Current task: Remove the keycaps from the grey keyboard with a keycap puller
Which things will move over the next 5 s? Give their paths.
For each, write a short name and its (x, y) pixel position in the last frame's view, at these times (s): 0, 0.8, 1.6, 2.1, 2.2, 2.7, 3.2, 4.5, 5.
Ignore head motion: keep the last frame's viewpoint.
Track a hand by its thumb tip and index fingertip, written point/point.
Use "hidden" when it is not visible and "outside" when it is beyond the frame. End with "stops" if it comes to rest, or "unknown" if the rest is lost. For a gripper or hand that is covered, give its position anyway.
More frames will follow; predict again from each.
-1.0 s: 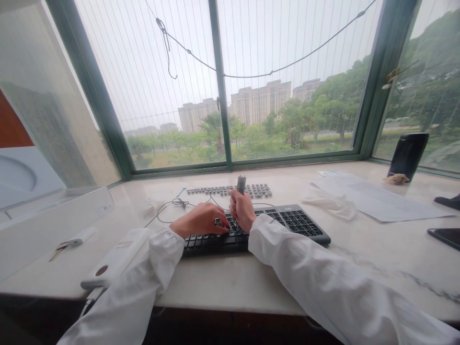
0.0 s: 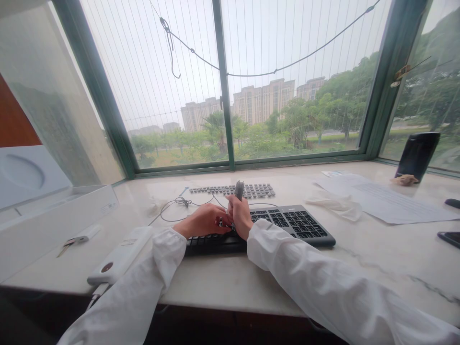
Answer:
dark grey keycap puller: (239, 192) (233, 202) (235, 208) (234, 202) (236, 198) (244, 193) (244, 193) (239, 195) (240, 188)
small dark keycap: hidden hidden (224, 209) (223, 203) (223, 201) (209, 195) (219, 191) hidden hidden
left hand: (229, 231)/(231, 229) (229, 229)/(226, 226) (223, 214)/(226, 209) (226, 206)/(226, 203) (225, 204)/(224, 200) (211, 196)/(209, 194) (221, 193)/(219, 191) (222, 191)/(218, 192) (226, 230)/(227, 227)
right hand: (228, 197)/(234, 208) (221, 199)/(230, 214) (238, 212)/(230, 209) (228, 204)/(228, 209) (232, 198)/(232, 205) (252, 196)/(252, 198) (250, 197)/(251, 198) (247, 197)/(247, 198) (231, 189)/(235, 203)

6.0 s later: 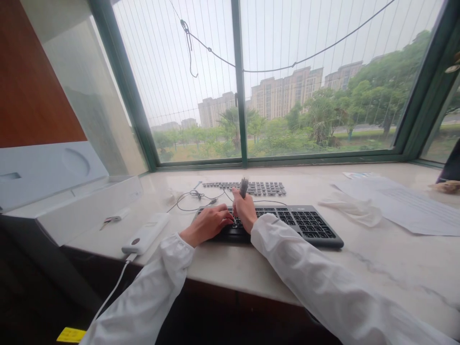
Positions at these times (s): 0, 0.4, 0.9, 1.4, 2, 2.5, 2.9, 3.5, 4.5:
dark grey keycap puller: (244, 189) (239, 188) (235, 189) (226, 200) (241, 199) (235, 206) (239, 199) (244, 193) (243, 193)
small dark keycap: hidden hidden hidden hidden hidden (229, 198) (236, 191) stops
left hand: (230, 221)/(231, 221) (231, 221)/(232, 220) (231, 222)/(232, 220) (228, 221)/(226, 221) (232, 222)/(230, 220) (232, 199)/(229, 203) (237, 194)/(238, 196) (236, 194)/(235, 191) (235, 196)/(233, 193)
right hand: (233, 188)/(236, 200) (230, 188)/(232, 200) (223, 195)/(233, 203) (216, 206)/(225, 215) (244, 201)/(245, 200) (239, 206)/(232, 198) (245, 199)/(239, 191) (239, 194)/(241, 189) (240, 196)/(239, 191)

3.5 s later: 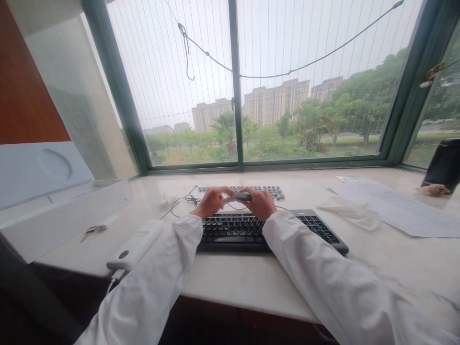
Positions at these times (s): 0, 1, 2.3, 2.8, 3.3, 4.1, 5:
small dark keycap: (233, 196) (233, 197) (223, 187) (224, 192) (222, 193) hidden hidden
thin black cable: (187, 200) (187, 200) hidden hidden hidden (198, 198) (176, 214)
left hand: (235, 198)/(235, 196) (234, 200)/(232, 198) (224, 188)/(222, 186) (224, 194)/(224, 191) (223, 196)/(223, 193) (212, 204)/(210, 203) (179, 219)/(181, 211)

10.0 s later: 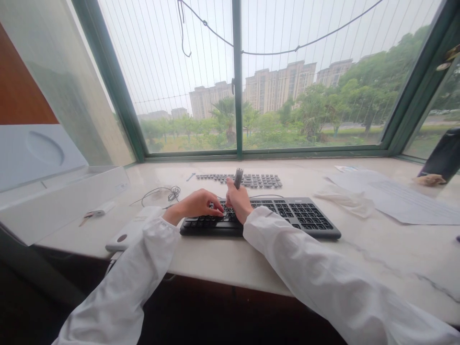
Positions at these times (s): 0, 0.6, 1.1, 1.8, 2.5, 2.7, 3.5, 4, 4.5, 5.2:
dark grey keycap puller: (238, 179) (229, 182) (233, 180) (233, 182) (238, 181) (238, 181) (229, 183) (223, 188) (229, 190) (229, 201)
left hand: (223, 215)/(223, 213) (222, 215)/(222, 214) (221, 215)/(222, 214) (221, 215)/(222, 215) (222, 215)/(223, 215) (221, 215)/(223, 215) (223, 215)/(223, 214) (221, 215)/(217, 213) (222, 214)/(220, 211) (220, 201)/(219, 201)
right hand: (226, 178)/(232, 190) (220, 181)/(223, 196) (224, 180)/(223, 193) (224, 180)/(226, 194) (228, 177)/(230, 193) (228, 178)/(229, 194) (219, 181)/(223, 197) (211, 187)/(215, 201) (216, 184)/(223, 199) (236, 202)/(222, 196)

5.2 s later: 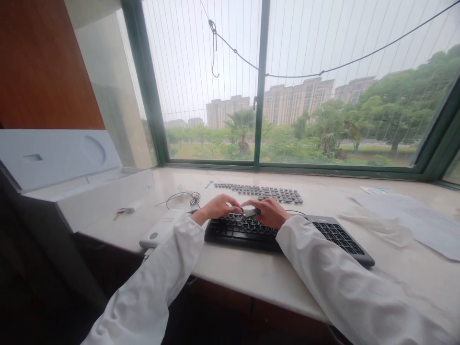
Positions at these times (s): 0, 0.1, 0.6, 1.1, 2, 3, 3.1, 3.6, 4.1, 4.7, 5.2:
dark grey keycap puller: (251, 212) (252, 212) (255, 209) (254, 206) (252, 203) (251, 204) (251, 204) (251, 204) (250, 202) (265, 192) (256, 192)
small dark keycap: (241, 211) (243, 211) (243, 206) (241, 204) (235, 189) (236, 190) (236, 190) (236, 190) hidden hidden hidden
left hand: (243, 211)/(240, 211) (243, 211)/(241, 211) (244, 208)/(243, 200) (242, 206)/(242, 201) (234, 191)/(234, 190) (235, 191)/(236, 190) (235, 191)/(236, 190) (236, 191)/(236, 190) (238, 189)/(236, 189) (241, 220)/(239, 217) (238, 223)/(240, 223)
right hand: (258, 214)/(244, 206) (257, 214)/(244, 207) (258, 211)/(245, 202) (259, 209)/(248, 201) (262, 207)/(262, 207) (261, 208)/(260, 208) (261, 208)/(260, 208) (260, 207)/(259, 208) (260, 206)/(259, 207) (256, 189)/(261, 204) (243, 191)/(250, 205)

